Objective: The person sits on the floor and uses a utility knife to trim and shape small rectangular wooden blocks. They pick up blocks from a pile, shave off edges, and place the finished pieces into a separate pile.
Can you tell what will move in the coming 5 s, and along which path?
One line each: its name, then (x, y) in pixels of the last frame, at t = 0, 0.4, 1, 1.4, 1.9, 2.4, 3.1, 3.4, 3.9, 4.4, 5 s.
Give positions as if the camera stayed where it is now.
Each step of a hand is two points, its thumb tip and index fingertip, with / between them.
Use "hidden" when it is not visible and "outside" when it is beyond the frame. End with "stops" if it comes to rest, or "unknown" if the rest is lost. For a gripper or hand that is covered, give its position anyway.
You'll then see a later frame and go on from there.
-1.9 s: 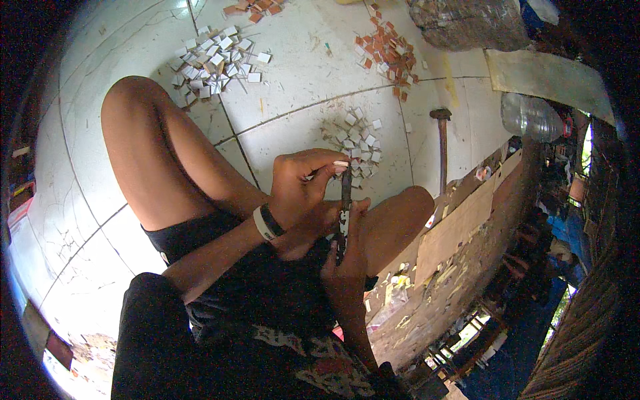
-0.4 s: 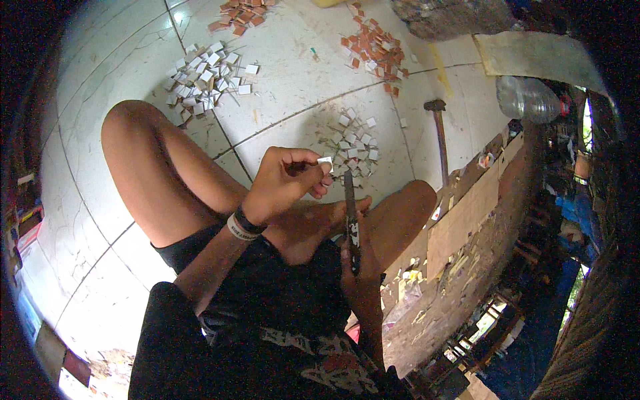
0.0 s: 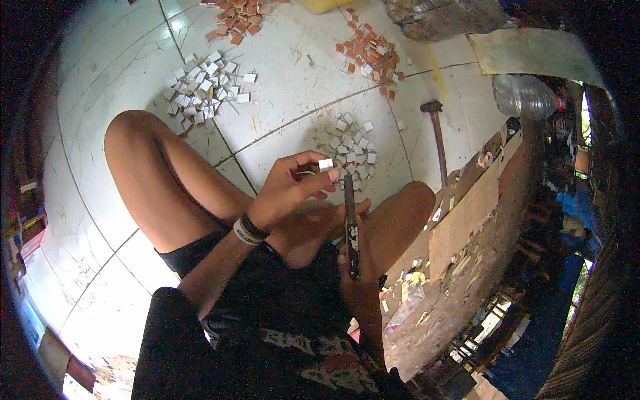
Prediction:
metal pliers with worn pale handles: (351, 225) (340, 234) (338, 236) (342, 234) (339, 231) (343, 236) (354, 248) (352, 248) (348, 248) (345, 247) (344, 244)
small white square block: (326, 164) (323, 168) (327, 165) (335, 178) (333, 180) (324, 186) hidden hidden hidden hidden hidden
small white block with pin: hidden hidden hidden hidden hidden hidden hidden hidden (315, 161) (314, 148) (345, 189)
left hand: (333, 173)/(335, 168) (340, 180)/(345, 173) (323, 167)/(331, 163) (331, 179)/(340, 174) (330, 183)/(339, 177) (322, 186)/(323, 178) (310, 160)/(316, 151) (306, 163)/(307, 154) (304, 166)/(307, 155) (322, 155)/(325, 157) (345, 195)/(350, 186)
right hand: (342, 252)/(358, 221) (330, 270)/(338, 237) (329, 276)/(335, 246) (334, 271)/(340, 240) (323, 266)/(327, 252) (325, 254)/(324, 249) (342, 267)/(336, 252) (340, 266)/(336, 249) (332, 266)/(330, 252) (331, 265)/(329, 249) (330, 273)/(340, 251)

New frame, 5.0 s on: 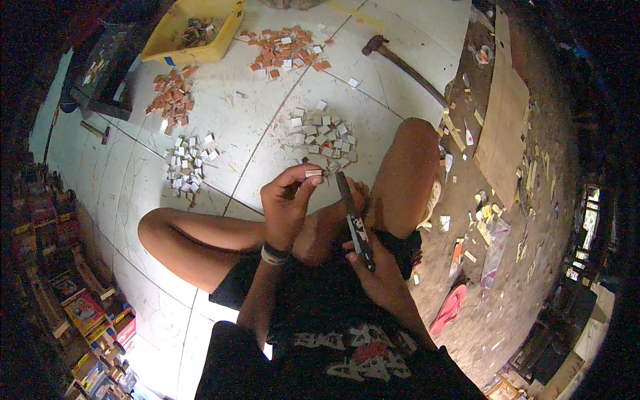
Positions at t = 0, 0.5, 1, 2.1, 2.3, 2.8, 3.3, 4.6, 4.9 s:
metal pliers with worn pale handles: (354, 220) (349, 223) (345, 222) (331, 224) (329, 225) (327, 223) (327, 224) (322, 228) (317, 222)
small white block with pin: (313, 174) (316, 178) (310, 179) (292, 182) (292, 183) (291, 184) (288, 184) (284, 184) (283, 186)
left hand: (316, 178)/(316, 169) (319, 182)/(319, 175) (311, 182)/(313, 175) (295, 182)/(293, 176) (294, 183)/(292, 176) (293, 184)/(290, 176) (291, 183)/(288, 177) (288, 184)/(287, 173) (285, 185)/(284, 173)
right hand: (351, 253)/(357, 228) (345, 254)/(356, 221) (343, 255)/(353, 220) (326, 260)/(340, 220) (326, 261)/(339, 218) (322, 261)/(337, 218) (324, 261)/(338, 220) (322, 275)/(328, 235) (335, 266)/(332, 211)

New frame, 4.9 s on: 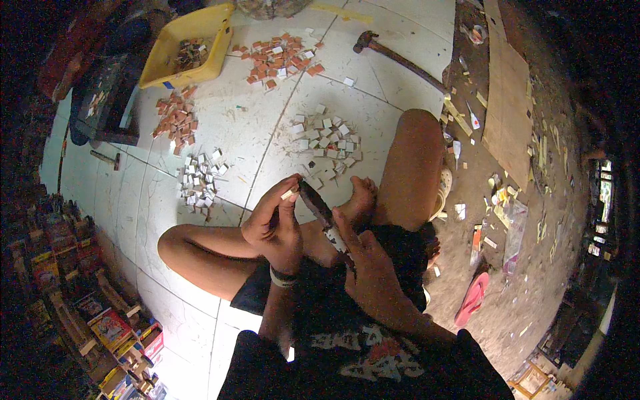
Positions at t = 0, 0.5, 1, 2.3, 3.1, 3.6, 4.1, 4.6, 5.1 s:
metal pliers with worn pale handles: (327, 224) (364, 211) (348, 225) (341, 262) (343, 248) (343, 233) (342, 234) (333, 227) (372, 188)
small white block with pin: (288, 193) (274, 186) (284, 192) (273, 234) (283, 206) (302, 205) (304, 206) (299, 200) (293, 158)
left hand: (290, 192)/(288, 180) (272, 190)/(282, 184) (281, 196)/(291, 194) (298, 241)/(300, 216) (285, 214)/(292, 206) (307, 210)/(310, 204) (307, 212)/(311, 204) (301, 205)/(306, 199) (290, 159)/(294, 156)
right hand: (349, 265)/(340, 212) (374, 237)/(365, 195) (361, 257)/(357, 218) (360, 302)/(345, 255) (357, 274)/(348, 234) (350, 281)/(349, 232) (345, 280)/(340, 238) (330, 270)/(331, 268) (368, 213)/(369, 202)

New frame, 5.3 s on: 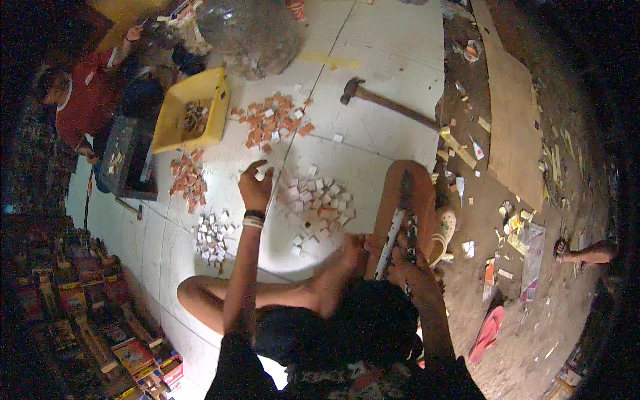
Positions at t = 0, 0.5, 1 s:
metal pliers with worn pale handles: (401, 225) (394, 228) (385, 237)
flat white square block: (338, 138) (328, 119) hidden
left hand: (272, 169)/(266, 162) (331, 136)/(326, 127) (306, 101)/(300, 99)
right hand: (393, 253)/(394, 246) (384, 268)/(387, 260) (452, 292)/(454, 283)

